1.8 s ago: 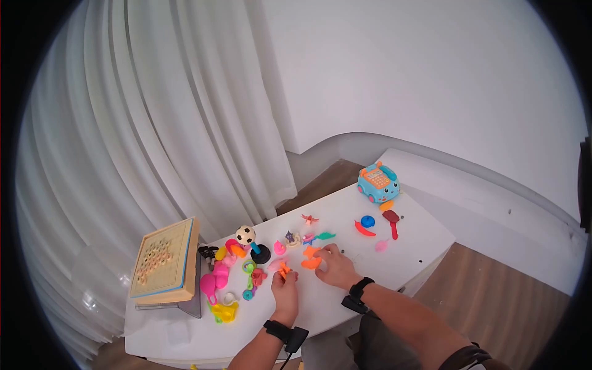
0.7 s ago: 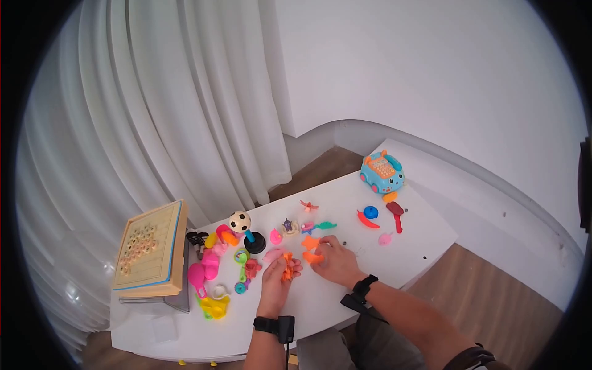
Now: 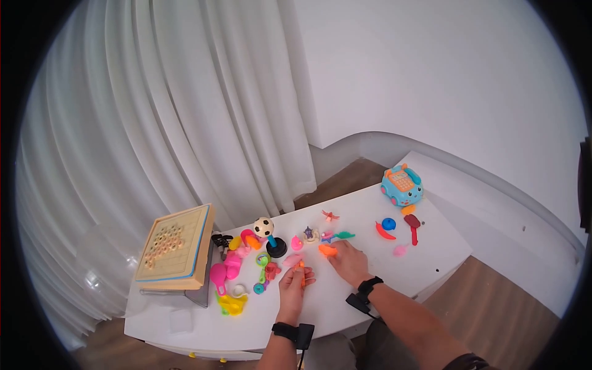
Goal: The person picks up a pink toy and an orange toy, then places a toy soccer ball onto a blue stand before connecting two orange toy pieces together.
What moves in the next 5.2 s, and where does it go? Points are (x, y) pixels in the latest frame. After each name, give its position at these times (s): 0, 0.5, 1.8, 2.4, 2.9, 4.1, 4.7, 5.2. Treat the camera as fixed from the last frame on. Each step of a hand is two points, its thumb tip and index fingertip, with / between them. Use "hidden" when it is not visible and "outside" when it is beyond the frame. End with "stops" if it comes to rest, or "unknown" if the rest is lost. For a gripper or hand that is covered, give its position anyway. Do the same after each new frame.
orange toy pieces joined with a band: (302, 274) (303, 272) (303, 269) (302, 273) (311, 271) (310, 267) (310, 266) (317, 270)
flat orange animal-shaped toy pieces: (327, 251) (329, 254) (341, 256) (362, 250) stops
left hand: (297, 267)/(306, 266) (298, 268)/(307, 269) (301, 268)/(309, 270) (289, 265)/(306, 265) (305, 274)/(314, 266) (309, 281)/(316, 266) (311, 284)/(316, 263) (315, 287)/(322, 271)
right hand: (329, 259)/(333, 247) (333, 259)/(336, 249) (346, 265)/(348, 257) (331, 267)/(329, 257) (324, 272)/(312, 256) (327, 275)/(313, 268) stops

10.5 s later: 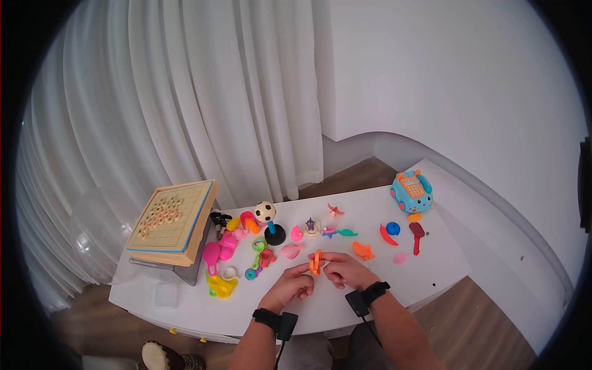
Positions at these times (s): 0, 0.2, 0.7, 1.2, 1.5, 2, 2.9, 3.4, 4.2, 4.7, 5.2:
left hand: (312, 283)/(321, 265) (310, 280)/(318, 260) (311, 280)/(318, 261) (310, 280)/(319, 266) (310, 278)/(319, 261) (307, 266)/(316, 274) (301, 266)/(308, 269) (302, 263)/(310, 268) (311, 269)/(310, 267) (307, 268)/(302, 263) (315, 275)/(312, 262)
right hand: (329, 270)/(312, 258) (327, 271)/(312, 260) (328, 270)/(313, 263) (329, 269)/(312, 258) (322, 268)/(313, 263) (315, 269)/(310, 265) (307, 277)/(305, 260) (313, 269)/(311, 258) (317, 267)/(318, 269) (316, 269)/(317, 269) (320, 266)/(317, 268)

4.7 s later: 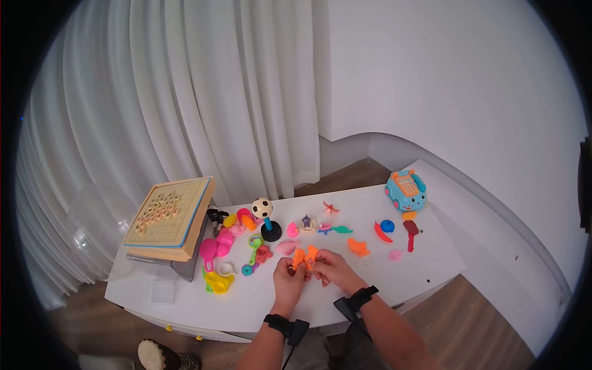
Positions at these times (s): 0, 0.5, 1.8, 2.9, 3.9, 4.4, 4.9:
left hand: (304, 264)/(298, 258) (312, 270)/(309, 258) (304, 277)/(314, 259) stops
right hand: (312, 264)/(313, 265) (316, 262)/(313, 263) (322, 265)/(308, 260) (320, 270)/(306, 261) (322, 268)/(306, 262) (322, 266)/(308, 254) (322, 265)/(308, 253)

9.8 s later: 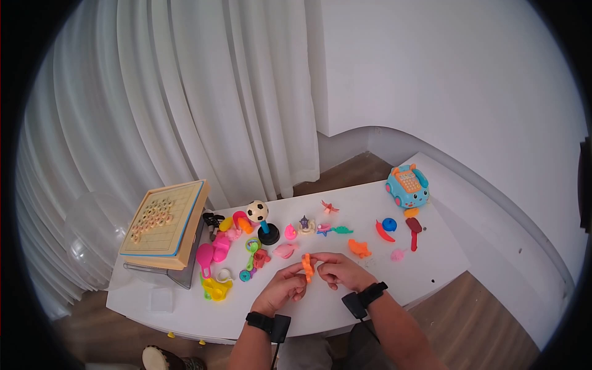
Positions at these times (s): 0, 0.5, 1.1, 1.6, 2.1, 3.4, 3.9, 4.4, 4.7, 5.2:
orange toy pieces joined with a band: (308, 267) (309, 265) (307, 264) (307, 262) (303, 260) (314, 273) (307, 281) (303, 282) (301, 283) (306, 280)
left hand: (305, 283)/(314, 263) (305, 281)/(311, 262) (306, 281)/(314, 263) (304, 282)/(312, 261) (304, 280)/(311, 261) (309, 289)/(319, 273) (311, 285)/(316, 282) (302, 283)/(308, 277) (293, 275)/(305, 277) (301, 274)/(312, 277)
right hand: (322, 270)/(306, 259) (321, 270)/(306, 259) (321, 271)/(306, 258) (321, 272)/(305, 261) (321, 273)/(304, 263) (321, 277)/(305, 268) (314, 282)/(307, 278) (317, 276)/(307, 274) (313, 279)/(306, 278) (316, 279)/(308, 273)

